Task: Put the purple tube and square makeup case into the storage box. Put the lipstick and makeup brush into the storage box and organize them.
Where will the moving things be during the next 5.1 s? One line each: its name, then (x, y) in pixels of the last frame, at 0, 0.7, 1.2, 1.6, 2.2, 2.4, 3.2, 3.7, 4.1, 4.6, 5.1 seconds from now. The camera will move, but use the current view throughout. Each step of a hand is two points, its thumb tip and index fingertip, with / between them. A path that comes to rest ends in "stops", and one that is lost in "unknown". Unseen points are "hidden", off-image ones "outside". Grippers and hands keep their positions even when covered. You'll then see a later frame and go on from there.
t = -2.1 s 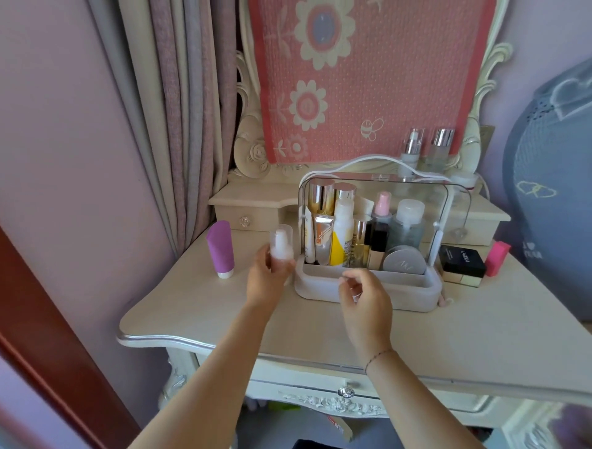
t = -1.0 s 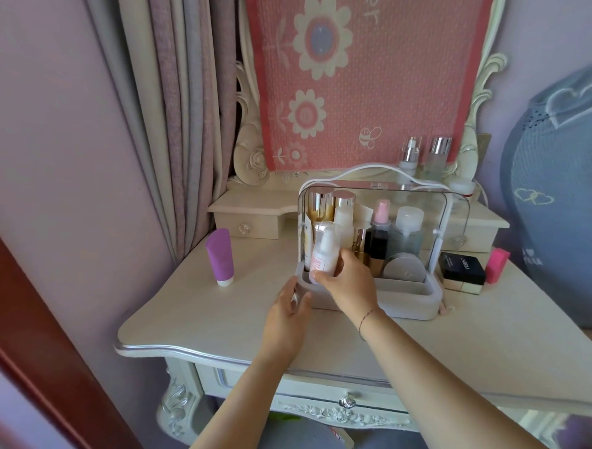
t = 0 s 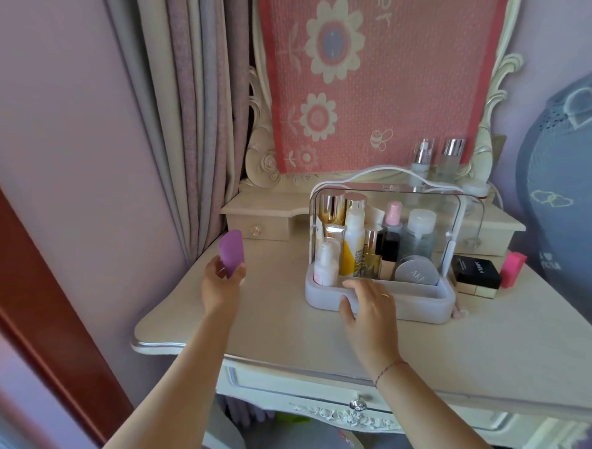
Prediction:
purple cosmetic tube: (231, 253) (358, 257) (357, 264) stops
black square makeup case: (476, 276) (476, 276) (476, 276) (476, 276) (476, 276) (482, 269) (523, 311) (446, 285) (432, 268) (428, 279) (418, 283)
left hand: (244, 265)/(228, 259) (336, 294)/(322, 273) (328, 305)/(311, 271) (325, 307)/(310, 273) (323, 307)/(312, 275) (324, 307)/(312, 276) (321, 299)/(316, 276) (431, 294)/(418, 273) (414, 275)/(405, 249) (415, 283)/(405, 255) (403, 320)/(396, 281)
right hand: (343, 302)/(344, 286) (345, 287)/(352, 271) (355, 282)/(360, 272) (356, 282)/(361, 273) (467, 286)/(468, 261) (459, 287)/(460, 262) (494, 320)/(521, 299) (434, 308)/(460, 255) (444, 280)/(440, 263) (446, 287)/(443, 278) (516, 272)/(538, 262)

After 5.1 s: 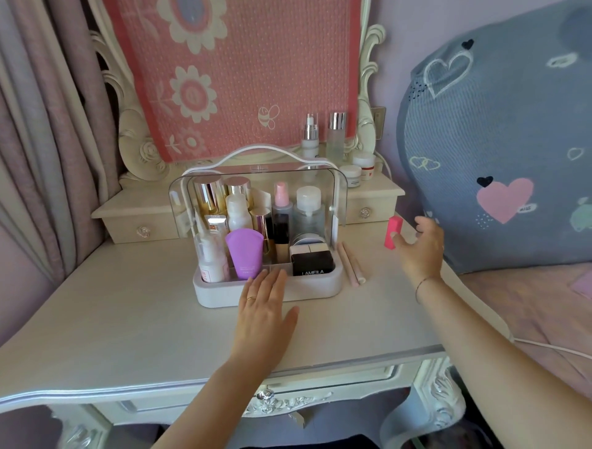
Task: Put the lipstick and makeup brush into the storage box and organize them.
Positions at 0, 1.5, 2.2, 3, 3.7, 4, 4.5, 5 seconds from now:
pink lipstick: (392, 232) (281, 260) stops
slim pale pink makeup brush: (354, 263) (354, 263) (354, 263) (347, 241) (264, 219) hidden hidden hidden
slim pale pink makeup brush: (347, 265) (347, 265) (347, 265) (347, 265) (347, 265) (347, 265) (347, 265) (320, 256)
left hand: (295, 302)/(285, 264) (266, 309)/(268, 282) stops
right hand: (394, 235)/(410, 223) (276, 259)/(276, 251) (362, 268)/(368, 263) (362, 234)/(364, 226) (270, 216)/(266, 207) (341, 268)/(338, 266) (349, 274)/(358, 280) (328, 225)/(326, 220)

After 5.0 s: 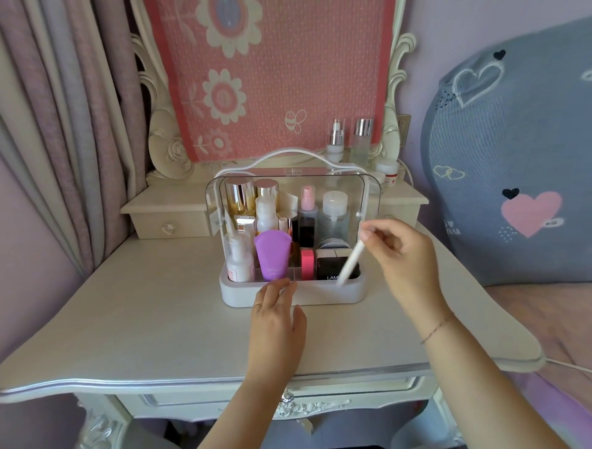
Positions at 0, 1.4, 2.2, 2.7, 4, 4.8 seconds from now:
purple cosmetic tube: (273, 255) (273, 255) (273, 255) (273, 255) (270, 254) (260, 257)
slim pale pink makeup brush: (352, 261) (296, 242) stops
left hand: (291, 311)/(294, 285) (291, 312)/(294, 284) (291, 311)/(294, 284) (291, 311)/(295, 283) (249, 261)/(232, 249) (250, 272)/(227, 262)
right hand: (361, 230)/(358, 226) (299, 221)/(297, 214) (308, 224)/(299, 213) (310, 250)/(308, 242) (288, 236)/(284, 236) (327, 214)/(328, 204)

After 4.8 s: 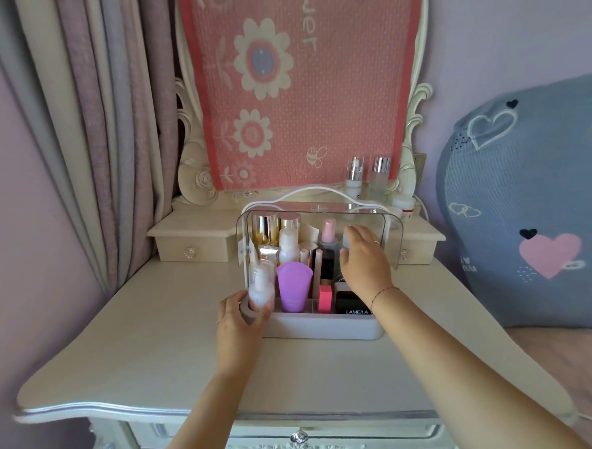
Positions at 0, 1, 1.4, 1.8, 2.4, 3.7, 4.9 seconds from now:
small white pump bottle with clear cap: (262, 284) (262, 285) (261, 285) (260, 286) (262, 286) (262, 286) (129, 276)
purple cosmetic tube: (294, 286) (294, 286) (294, 286) (294, 286) (294, 286) (294, 286) (146, 274)
black square makeup case: (352, 301) (352, 301) (352, 301) (352, 301) (352, 301) (352, 301) (193, 282)
pink lipstick: (325, 297) (325, 297) (325, 297) (325, 297) (325, 297) (325, 297) (192, 283)
slim pale pink makeup brush: (317, 272) (317, 272) (317, 272) (317, 272) (317, 272) (317, 272) (186, 258)
white cosmetics storage box with clear lid: (316, 271) (316, 271) (316, 271) (316, 271) (316, 271) (318, 272) (187, 258)
left hand: (271, 301)/(248, 291) (269, 298)/(245, 287) (269, 298)/(245, 287) (263, 296)/(244, 288) (244, 290)/(235, 283) (272, 313)/(249, 290) (140, 302)/(132, 280)
right hand: (347, 248)/(348, 238) (327, 230)/(317, 222) (300, 243)/(286, 229) (263, 260)/(250, 247) (297, 261)/(288, 244) (361, 314)/(371, 287) (235, 300)/(249, 266)

